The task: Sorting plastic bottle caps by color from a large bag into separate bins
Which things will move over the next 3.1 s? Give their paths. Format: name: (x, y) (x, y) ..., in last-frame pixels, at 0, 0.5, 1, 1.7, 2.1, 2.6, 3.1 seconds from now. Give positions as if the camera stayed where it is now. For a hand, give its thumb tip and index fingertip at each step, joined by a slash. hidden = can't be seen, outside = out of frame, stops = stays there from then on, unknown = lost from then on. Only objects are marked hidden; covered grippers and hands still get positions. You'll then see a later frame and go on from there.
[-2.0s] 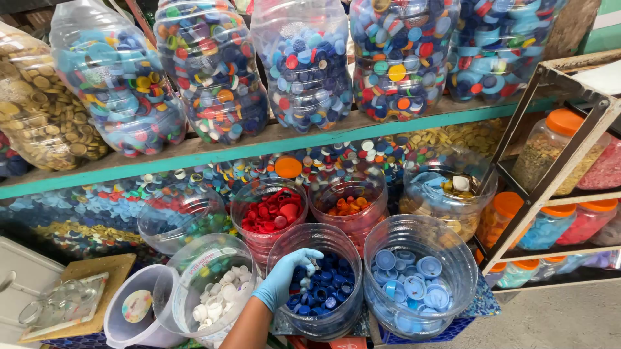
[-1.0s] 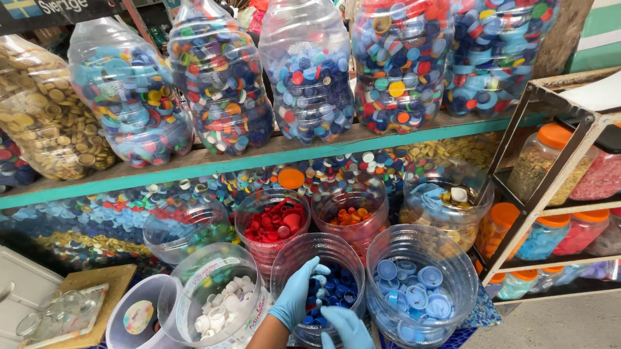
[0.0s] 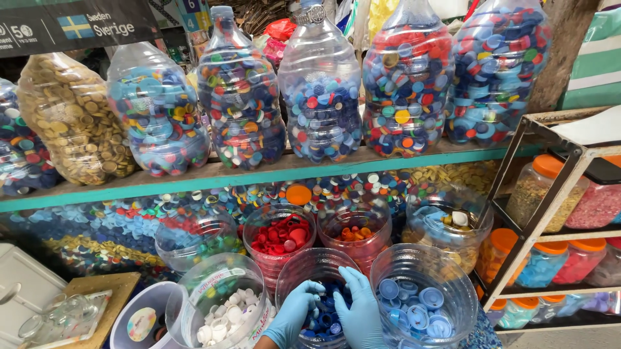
left hand: (312, 307)/(324, 290) (325, 306)/(330, 282) (331, 304)/(326, 283) (322, 296)/(326, 289) (298, 276)/(318, 286) (307, 278)/(328, 288) (317, 286)/(316, 276)
right hand: (337, 295)/(340, 267) (330, 313)/(320, 286) (327, 325)/(316, 295) (335, 305)/(333, 288) (330, 312)/(334, 277) (314, 337)/(308, 321) (308, 344)/(306, 324)

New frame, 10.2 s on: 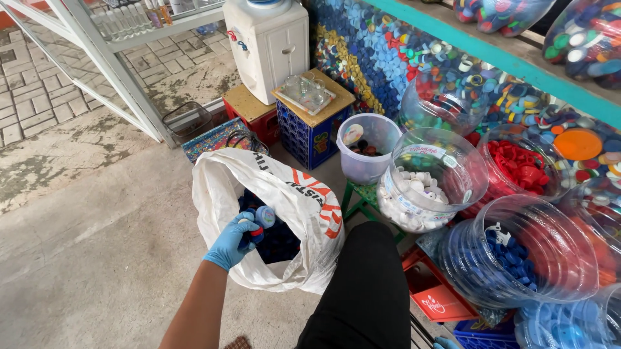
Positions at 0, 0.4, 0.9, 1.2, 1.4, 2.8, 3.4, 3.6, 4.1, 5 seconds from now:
handful of mostly dark blue bottle caps: (252, 234) (256, 238) (270, 236) (397, 272) (462, 316) (470, 332) (459, 328) (462, 325) (467, 326) (462, 323)
red bottle cap: (257, 232) (261, 235) (274, 233) (402, 273) (469, 319) (479, 335) (470, 330) (474, 325) (484, 325) (562, 281)
white bottle cap: hidden hidden (260, 219) (392, 249) (460, 294) (470, 313) (460, 310) (462, 307) stops
light blue cap with label: (265, 216) (271, 223) (290, 212) (431, 260) (502, 316) hidden hidden hidden hidden hidden
dark blue bottle cap: hidden hidden hidden hidden hidden (514, 332) (612, 261) hidden hidden hidden
left hand: (260, 227)/(251, 219) (263, 230)/(260, 220) (276, 230)/(272, 218) (409, 269)/(405, 254) (474, 316)/(473, 302) (486, 332)/(483, 322) (473, 326)/(471, 314) (479, 323)/(474, 310) (485, 319)/(478, 311) (483, 309)/(475, 309)

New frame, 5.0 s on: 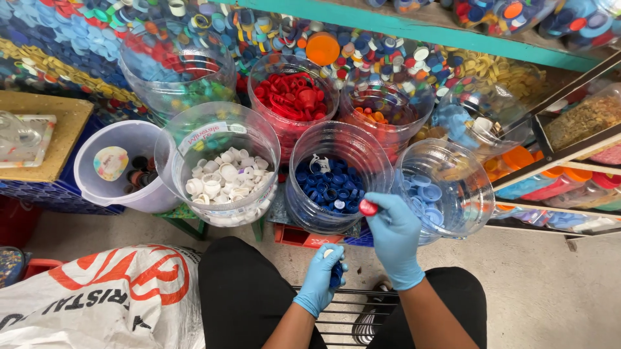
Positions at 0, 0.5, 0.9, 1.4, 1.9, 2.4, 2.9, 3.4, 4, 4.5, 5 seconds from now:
handful of mostly dark blue bottle caps: (336, 272) (350, 279) (347, 275) (343, 277) (346, 282) (339, 268) (341, 266) (349, 261) (346, 269) (347, 264) (348, 263)
red bottle cap: (369, 207) (361, 95) hidden hidden hidden hidden hidden hidden hidden hidden hidden
white bottle cap: (329, 253) (345, 257) (340, 250) (343, 257) (356, 259) (322, 159) (226, 145) hidden hidden hidden hidden
dark blue bottle cap: hidden hidden hidden hidden hidden hidden hidden hidden (392, 221) (395, 173) hidden
left hand: (342, 247)/(337, 252) (359, 250)/(354, 256) (351, 240)/(351, 253) (328, 236)/(351, 264) (341, 242)/(361, 268) (332, 240)/(346, 250) (343, 264)/(347, 248) (362, 261)/(364, 248) (351, 276)/(358, 253) (356, 262)/(357, 260) (355, 260)/(360, 262)
right hand: (365, 206)/(365, 195) (362, 98)/(358, 90) (345, 102)/(348, 85) (344, 244)/(337, 231) (349, 264)/(351, 256) (317, 167)/(323, 143) (269, 145)/(285, 89) (349, 248)/(343, 237) (387, 227)/(385, 207) (389, 186)/(400, 154) (373, 238)/(365, 233)

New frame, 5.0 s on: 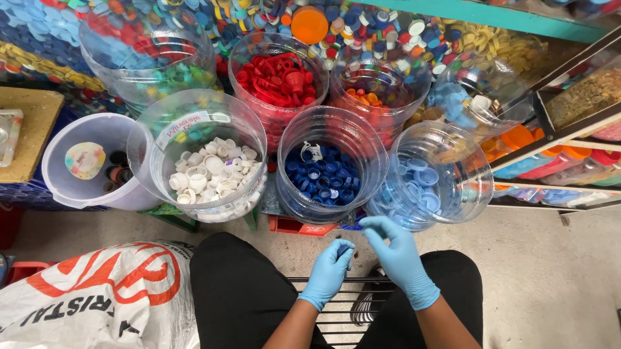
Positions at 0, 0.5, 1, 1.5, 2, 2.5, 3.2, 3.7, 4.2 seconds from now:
handful of mostly dark blue bottle caps: (343, 253) (348, 263) (334, 267) (333, 263) (330, 269) (332, 263) (334, 264) (338, 275) (338, 274)
dark blue bottle cap: hidden hidden (395, 203) (359, 178) hidden hidden hidden hidden hidden
dark blue bottle cap: hidden hidden hidden hidden hidden hidden hidden (344, 259) (353, 246)
left hand: (350, 250)/(355, 251) (362, 266)/(364, 263) (337, 239)/(348, 245) (330, 234)/(345, 241) (322, 233)/(345, 243) (328, 237)/(341, 243) (336, 248)/(342, 239) (339, 241)/(352, 250) (342, 246)/(351, 246)
right hand: (367, 229)/(359, 224) (355, 260)/(357, 258) (387, 213)/(395, 204) (363, 183)/(381, 151) (328, 274)/(322, 258) (364, 228)/(365, 221) (353, 219)/(355, 206) (344, 268)/(342, 249) (350, 253)/(349, 232)

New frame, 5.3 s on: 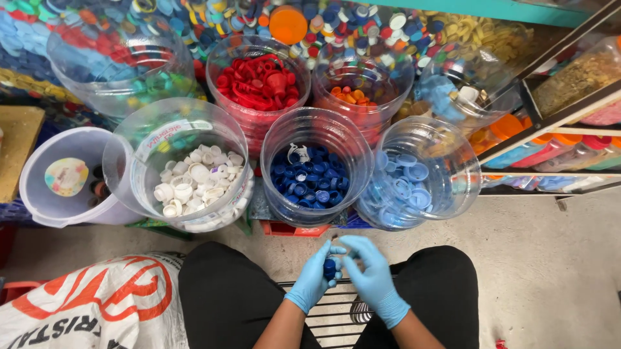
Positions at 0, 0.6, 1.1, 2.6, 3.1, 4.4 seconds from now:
handful of mostly dark blue bottle caps: (330, 269) (334, 269) (333, 244) hidden hidden hidden
left hand: (329, 239)/(345, 252) (336, 265)/(341, 256) (348, 246)/(336, 239) (352, 178)/(330, 136) (229, 248)/(198, 203) (131, 336)/(96, 332)
right hand: (346, 256)/(340, 239) (336, 273)/(331, 254) (329, 273)/(323, 257) (328, 284)/(319, 274) (326, 286)/(320, 275) (334, 277)/(328, 269)

